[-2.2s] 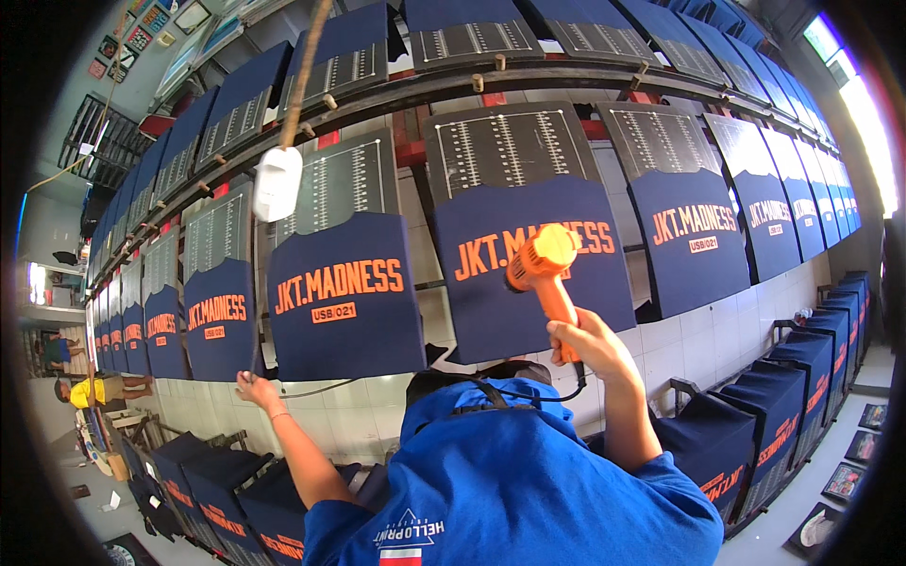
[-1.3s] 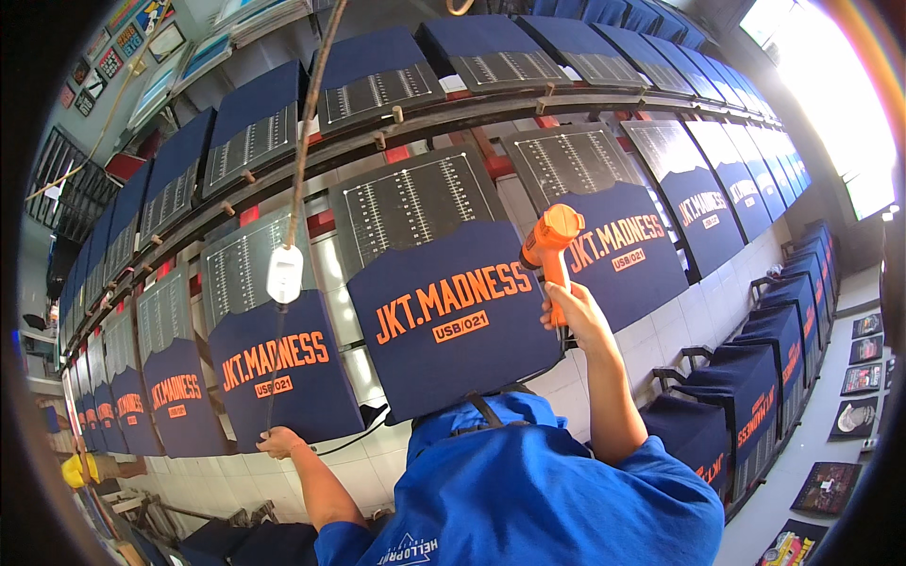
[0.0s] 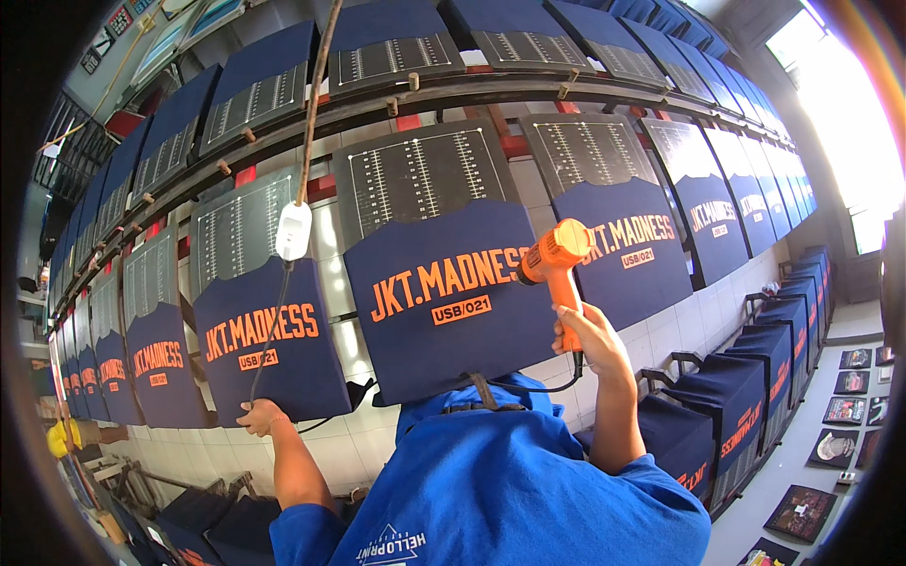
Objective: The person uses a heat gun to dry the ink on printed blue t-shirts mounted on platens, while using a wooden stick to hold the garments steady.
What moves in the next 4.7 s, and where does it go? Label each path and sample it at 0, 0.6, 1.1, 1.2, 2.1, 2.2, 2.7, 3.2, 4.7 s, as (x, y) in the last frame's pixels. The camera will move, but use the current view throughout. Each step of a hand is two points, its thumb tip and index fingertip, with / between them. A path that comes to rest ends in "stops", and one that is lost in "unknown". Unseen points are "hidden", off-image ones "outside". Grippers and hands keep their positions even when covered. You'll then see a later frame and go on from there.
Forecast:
orange heat gun: (559, 262) (539, 239) (520, 234) (523, 235) (516, 253) (513, 240) (504, 244) (497, 269) (470, 278)
power cord with white socket: (293, 231) (299, 226) (275, 206) (279, 203) (280, 203) (284, 203) (306, 218) (292, 204) (341, 196)
right hand: (562, 307)/(558, 314) (545, 282)/(541, 290) (525, 277)/(521, 284) (528, 278)/(523, 286) (527, 302)/(526, 312) (522, 288)/(521, 297) (515, 292)/(514, 302) (514, 318)/(515, 326) (472, 329)/(474, 337)

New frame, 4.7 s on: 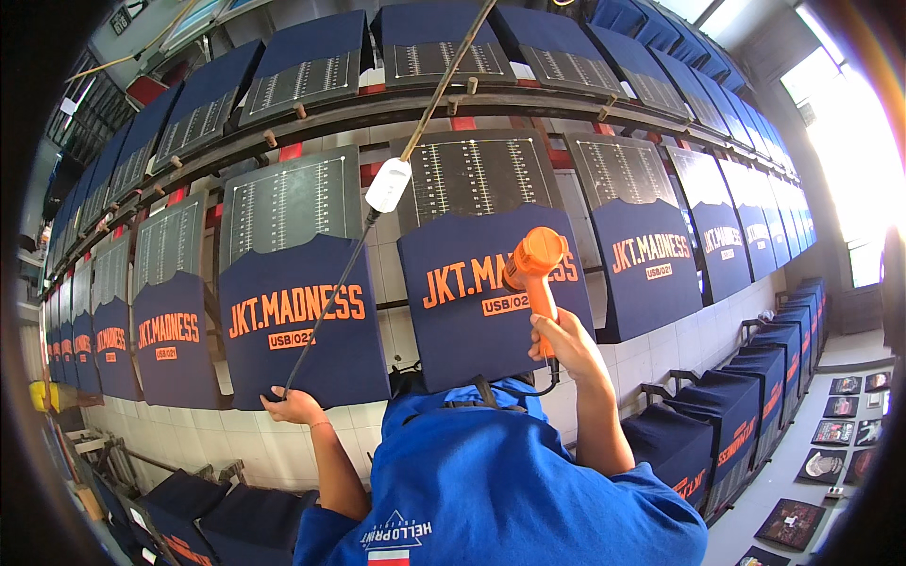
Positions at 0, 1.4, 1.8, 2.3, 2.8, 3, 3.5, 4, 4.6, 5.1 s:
orange heat gun: (535, 270) (507, 273) (490, 277) (480, 263) (468, 252) (462, 256) (462, 269) (455, 285) (447, 265) (444, 281)
power cord with white socket: (388, 185) (407, 190) (408, 187) stops
right hand: (535, 317)/(533, 326) (516, 320)/(516, 331) (501, 326)/(503, 334) (493, 312)/(494, 320) (480, 296)/(481, 307) (472, 304)/(476, 314) (478, 317)/(484, 328) (473, 337)/(478, 343) (459, 317)/(467, 324) (465, 330)/(473, 337)

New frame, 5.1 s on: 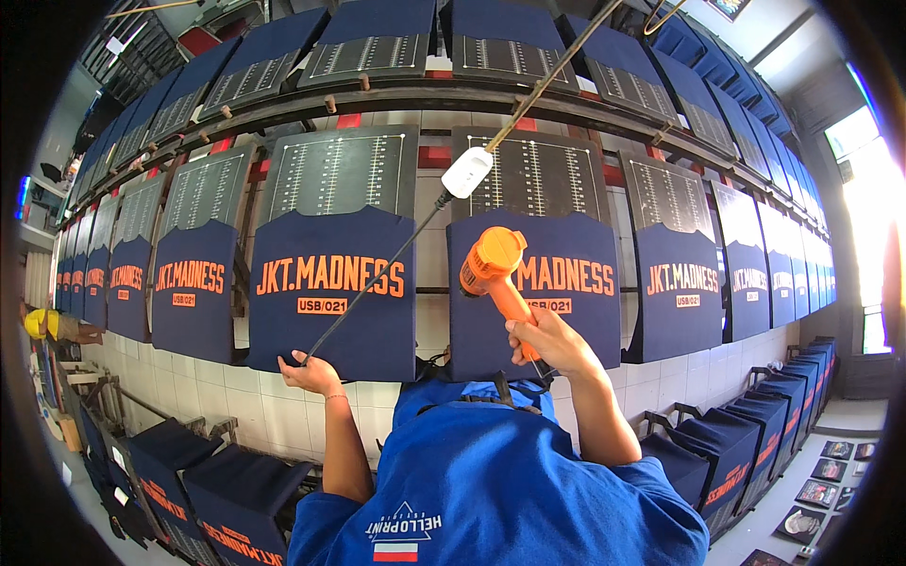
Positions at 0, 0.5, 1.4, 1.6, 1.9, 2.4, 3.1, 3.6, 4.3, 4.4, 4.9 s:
orange heat gun: (495, 272) (562, 291) (580, 296) (592, 295) (602, 295) (611, 304) (403, 261) (394, 254) (394, 286) (396, 289) (375, 274)
power cord with white socket: (467, 171) (444, 173) (416, 162) (416, 160) (415, 164) (370, 188) (183, 195) (247, 205) (251, 169) (261, 174) (267, 177)
left hand: (292, 352)/(278, 360) (290, 353)/(277, 361) (287, 353)/(272, 359) (287, 354)/(272, 359) (287, 353)/(273, 358) (261, 357)/(250, 363) (158, 335)/(157, 339) (180, 336)/(176, 345) stops
right hand: (508, 323)/(513, 332) (570, 336)/(568, 345) (585, 344)/(584, 351) (593, 344)/(591, 350) (603, 342)/(600, 349) (607, 348)/(602, 353) (391, 307)/(393, 313) (382, 299)/(384, 310) (384, 336)/(387, 341) (382, 338)/(386, 344) (364, 324)/(370, 332)

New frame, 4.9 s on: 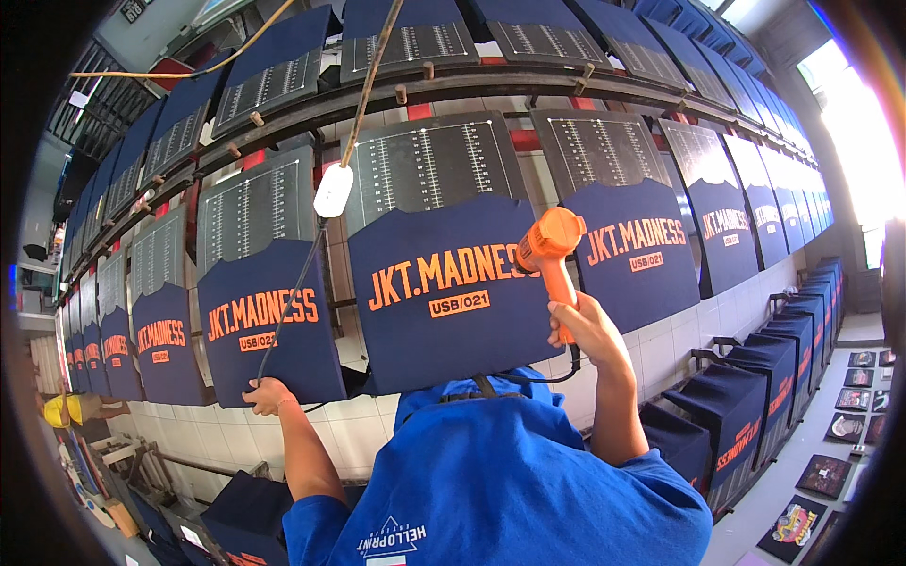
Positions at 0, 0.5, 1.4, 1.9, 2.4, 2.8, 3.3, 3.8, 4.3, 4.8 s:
orange heat gun: (551, 253) (534, 231) (534, 264) (514, 227) (508, 253) (490, 263) (481, 238) (465, 247) (463, 270) (453, 273)
power cord with white socket: (319, 184) (327, 186) (324, 178) (344, 186) (282, 254) (293, 223) (306, 218) (332, 231) (320, 228) (320, 220)
right hand: (554, 303)/(553, 311) (538, 279)/(536, 284) (540, 317)/(542, 324) (516, 277)/(517, 285) (510, 303)/(513, 314) (493, 317)/(496, 325) (480, 287)/(481, 295) (468, 300)/(473, 309) (473, 324)/(479, 330) (461, 327)/(468, 334)

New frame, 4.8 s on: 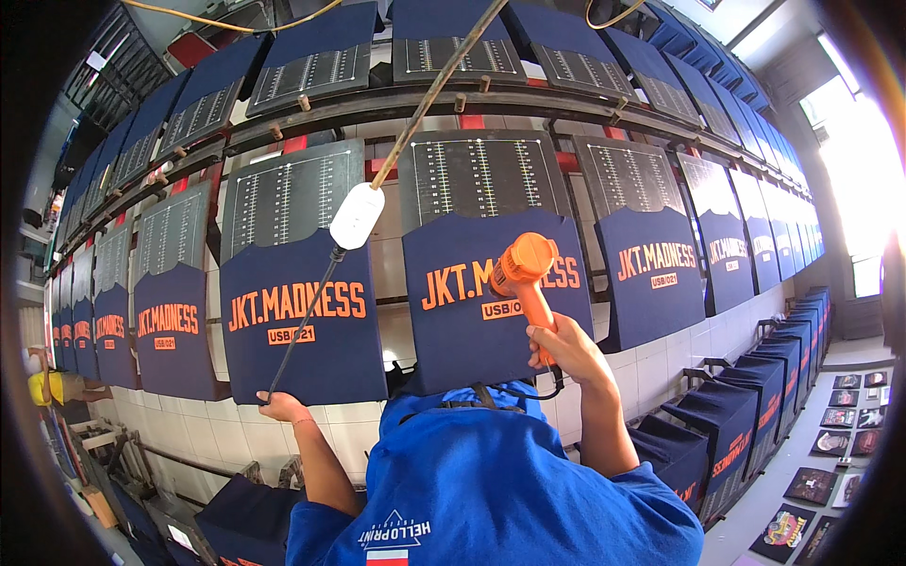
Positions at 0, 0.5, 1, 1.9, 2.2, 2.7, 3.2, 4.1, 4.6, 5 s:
orange heat gun: (524, 276) (515, 252) (502, 256) (485, 252) (464, 250) (453, 255) (467, 284) (445, 262) (489, 292) (513, 292)
power cord with white socket: (357, 216) (365, 217) (368, 213) (376, 212) (375, 211) (379, 213) (377, 213) (383, 213) (364, 211) (347, 206)
right hand: (530, 326)/(532, 333) (522, 302)/(523, 311) (511, 310)/(514, 317) (495, 306)/(501, 314) (474, 305)/(481, 312) (467, 310)/(474, 316) (481, 340)/(490, 346) (459, 318)/(465, 321) (507, 345)/(511, 350) (528, 343)/(533, 349)

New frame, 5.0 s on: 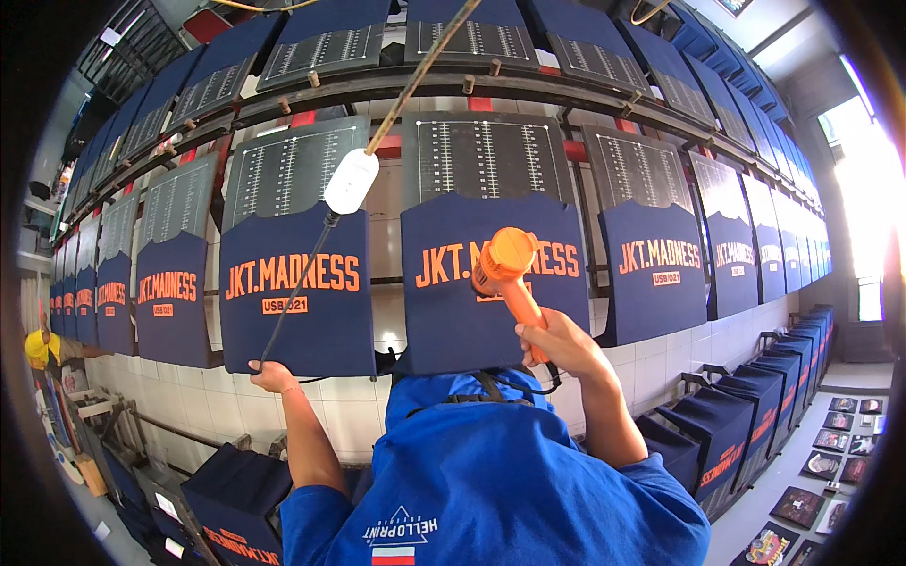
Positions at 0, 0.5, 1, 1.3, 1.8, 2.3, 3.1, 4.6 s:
orange heat gun: (507, 273) (524, 275) (545, 277) (560, 276) (564, 281) (350, 246) (338, 262) (299, 241)
power cord with white socket: (351, 181) (348, 172) (341, 173) (342, 174) (302, 196) (100, 220) (215, 196) hidden
left hand: (248, 360)/(259, 370) (247, 360)/(259, 369) (248, 359)/(260, 370) (248, 359)/(259, 369) (212, 360)/(218, 371) (120, 354)/(123, 357) (161, 341)/(159, 353) unknown
right hand: (519, 326)/(523, 333) (535, 330)/(539, 336) (553, 330)/(555, 335) (564, 328)/(565, 334) (556, 331)/(553, 335) (347, 296)/(353, 307) (328, 313)/(336, 321) (293, 288)/(302, 297)

